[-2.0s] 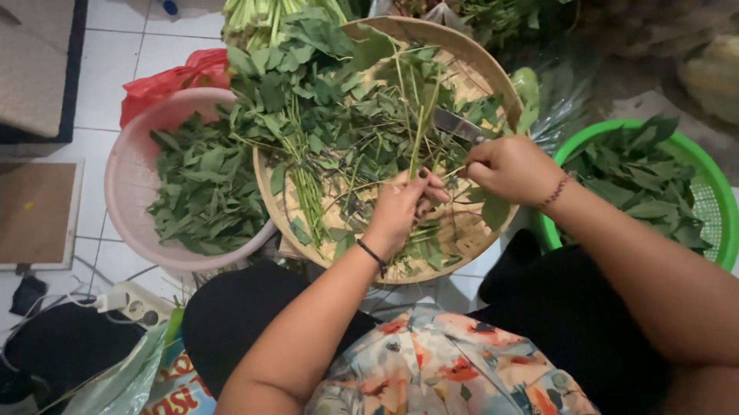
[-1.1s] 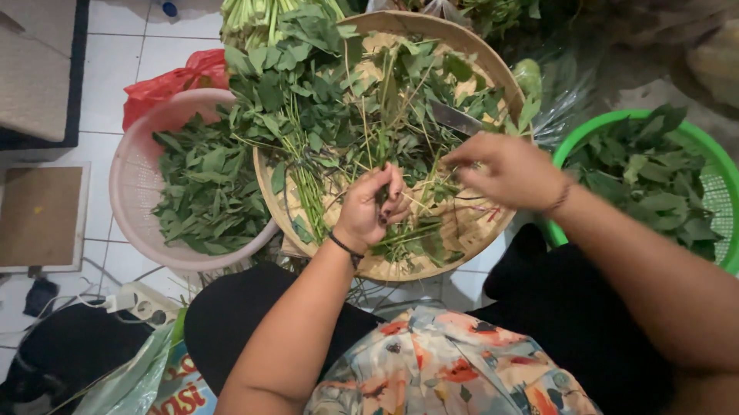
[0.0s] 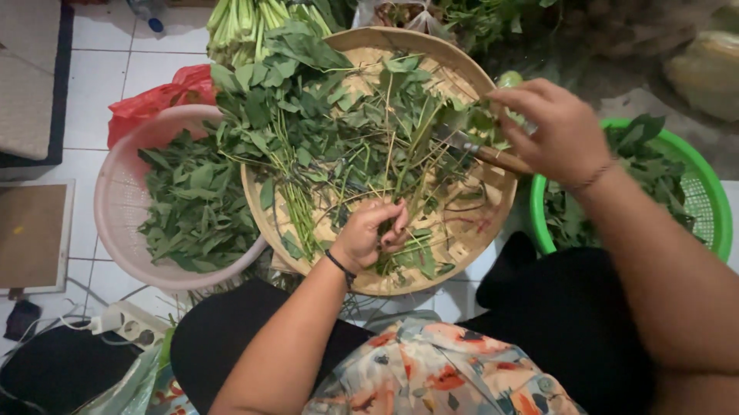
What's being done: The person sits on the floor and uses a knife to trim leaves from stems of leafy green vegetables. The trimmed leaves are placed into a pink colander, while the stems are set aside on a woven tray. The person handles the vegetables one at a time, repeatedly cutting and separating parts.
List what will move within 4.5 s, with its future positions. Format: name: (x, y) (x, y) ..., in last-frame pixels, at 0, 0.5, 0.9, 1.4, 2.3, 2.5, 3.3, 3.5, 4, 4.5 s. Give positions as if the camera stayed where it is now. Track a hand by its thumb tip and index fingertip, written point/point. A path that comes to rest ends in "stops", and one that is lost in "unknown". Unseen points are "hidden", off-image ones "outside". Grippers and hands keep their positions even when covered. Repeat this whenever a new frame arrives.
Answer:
small bunch of thin leafy stems: (401, 179) (395, 178) (426, 191) (411, 184) (423, 187) (420, 188) (415, 193) stops
left hand: (398, 202)/(395, 228) (385, 193)/(397, 224) (406, 208)/(408, 239) (392, 200)/(397, 234) (400, 202)/(402, 236) (398, 206)/(400, 240) (401, 204)/(402, 238) (400, 203)/(402, 238) (397, 202)/(401, 235) (400, 210)/(401, 243)
right hand: (509, 125)/(498, 108) (491, 119)/(480, 110) (463, 113)/(455, 109) (588, 53)/(581, 56) (516, 94)/(510, 97) (560, 69)/(545, 62) (441, 174)/(449, 172) (435, 174)/(444, 170) (473, 148)/(475, 145) (531, 102)/(522, 104)

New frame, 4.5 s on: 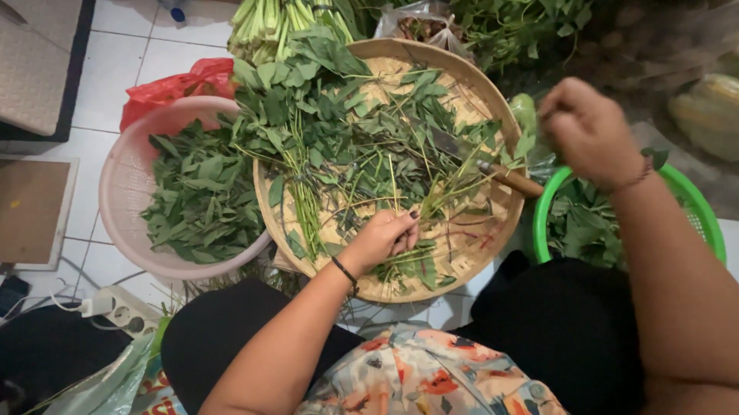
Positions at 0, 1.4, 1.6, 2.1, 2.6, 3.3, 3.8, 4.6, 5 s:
knife with wooden handle: (483, 165) (483, 165) (483, 165) (483, 165) (483, 165) (483, 165) (484, 168) (484, 169) (477, 115)
small bunch of thin leafy stems: (434, 201) (437, 205) (433, 204) (363, 179) (273, 174) (229, 325) (218, 321) hidden hidden
large bundle of leafy stems: (293, 145) (293, 145) (293, 145) (293, 145) (293, 145) (293, 145) (293, 145) (302, 136) (272, 92)
left hand: (414, 214)/(411, 246) (415, 216)/(409, 245) (414, 215)/(407, 244) (385, 193)/(386, 223) (254, 197)/(272, 208) (245, 309)/(237, 305) (225, 259)/(231, 249) (317, 177)/(303, 170) (312, 129)/(281, 111)
right hand: (554, 120)/(545, 121) (488, 155)/(478, 146) (484, 164)/(476, 158) (510, 140)/(513, 136) (528, 137)/(524, 128) (440, 122)/(440, 125) (186, 132)/(178, 113) (503, 191)/(499, 143) (530, 149)/(518, 102)

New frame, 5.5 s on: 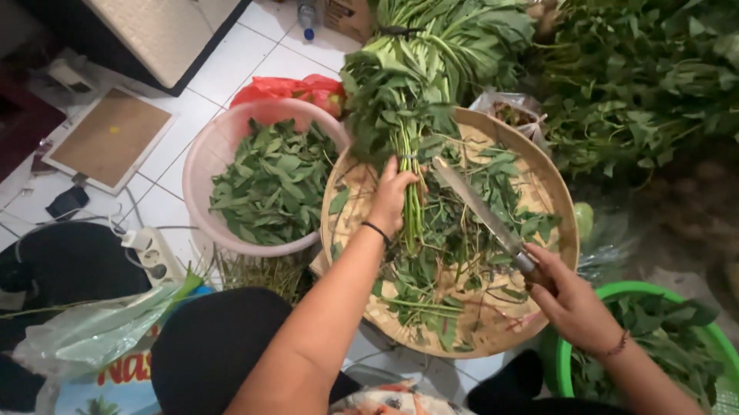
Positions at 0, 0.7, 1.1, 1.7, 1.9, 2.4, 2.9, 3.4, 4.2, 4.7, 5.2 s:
knife with wooden handle: (503, 233) (484, 231) (517, 215) (577, 197) (598, 191) (539, 233) (550, 238) stops
large bundle of leafy stems: (404, 133) (421, 147) (444, 150) (428, 150) (451, 166) (452, 181) stops
long green leafy stalks: hidden hidden hidden hidden hidden hidden (443, 227) (569, 202) (488, 149) (457, 146) (433, 161)
left hand: (412, 175)/(414, 158) (420, 174)/(418, 164) (435, 173)/(431, 164) (424, 179)/(420, 168) (435, 199)/(422, 176) (426, 208)/(423, 209) (431, 217)/(429, 214) (441, 206)/(436, 204) (451, 182)/(460, 170) (430, 174)/(438, 166) (429, 180)/(428, 183)
right hand: (533, 286)/(528, 249) (509, 283)/(504, 246) (557, 254)/(548, 232) (630, 262)/(636, 229) (612, 250)/(621, 215) (533, 255)/(536, 240) (443, 236)/(444, 240) (583, 265)/(584, 256) (490, 214)/(500, 194) (524, 209)/(524, 210) (515, 227)/(510, 210)

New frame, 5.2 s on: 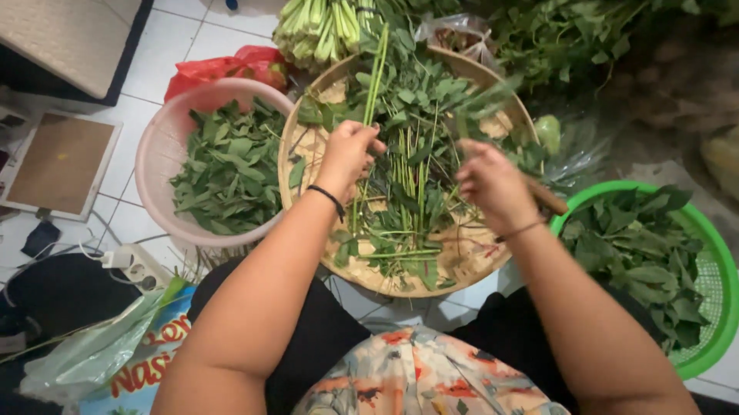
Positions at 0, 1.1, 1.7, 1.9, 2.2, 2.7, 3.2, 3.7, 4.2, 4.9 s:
long green leafy stalks: (371, 110) (423, 125) (465, 156) (464, 166) (463, 167) (487, 198) (380, 147) (335, 148) (373, 178) (406, 177)
left hand: (371, 131)/(372, 135) (403, 164)/(412, 158) (423, 193)/(434, 190) (424, 201)/(435, 197) (419, 206)/(431, 203) (431, 231)/(441, 230) (370, 170)/(383, 163) (337, 166)/(346, 159) (361, 200)/(362, 207) (389, 209)/(388, 217)
right hand: (471, 161)/(465, 144) (473, 163)/(472, 155) (554, 111)/(554, 91) (554, 110)/(546, 100) (570, 143)/(567, 135) (576, 158)/(573, 152) (691, 192)/(691, 192) (423, 230)/(417, 222) (387, 245)/(380, 237) (425, 203)/(422, 196)

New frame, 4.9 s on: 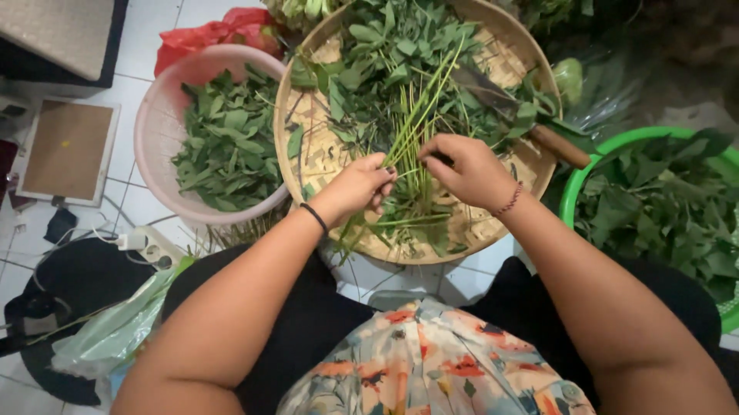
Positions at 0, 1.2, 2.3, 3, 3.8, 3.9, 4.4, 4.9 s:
long green leafy stalks: (406, 136) (324, 118) stops
green stalk with broad leaves: hidden hidden hidden hidden (403, 100) (387, 106) (367, 120) (346, 136)
left hand: (391, 173)/(391, 181) (400, 172)/(377, 128) (412, 119)/(424, 117) (369, 130)/(376, 128) (406, 135)/(408, 112) (394, 124)/(395, 100) (368, 138)/(379, 135) (363, 139)/(368, 139)
right hand: (427, 163)/(424, 157) (538, 117)/(542, 109) (431, 149)/(423, 150) (469, 118)/(464, 122) (407, 170)/(405, 162) (387, 196)/(387, 188) (498, 82)/(503, 41) (614, 40)/(601, 45)

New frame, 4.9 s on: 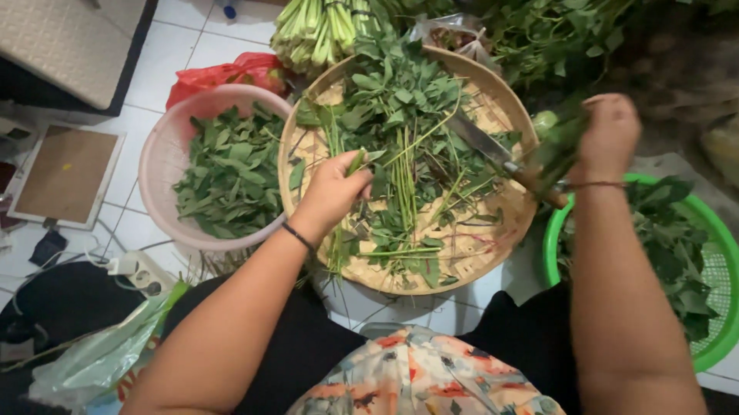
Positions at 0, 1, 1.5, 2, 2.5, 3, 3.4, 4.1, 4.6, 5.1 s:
green stalk with broad leaves: (356, 171) (374, 169) (349, 181) (344, 175) (344, 175) (344, 175) (344, 175) hidden hidden hidden
leafy sprig with reddish stem: hidden hidden hidden (411, 176) (431, 90) (496, 45) (489, 42) (440, 113) (417, 110) (400, 121)
left hand: (372, 174)/(376, 175) (385, 175)/(393, 164) (371, 182)/(339, 147) (394, 208)/(381, 183) (406, 201)/(406, 186) (407, 192)/(412, 182) (419, 179)/(427, 168) (415, 166)/(429, 158) (395, 146)/(414, 148) (382, 157)/(386, 155)
right hand: (587, 102)/(577, 105) (621, 137)/(611, 140) (679, 181)/(688, 175) (416, 209)/(424, 208) (460, 152)/(451, 152) (526, 126)/(513, 121) (479, 155)/(477, 146) (456, 155)/(461, 132) (545, 110)/(546, 103) (528, 146)/(528, 138)

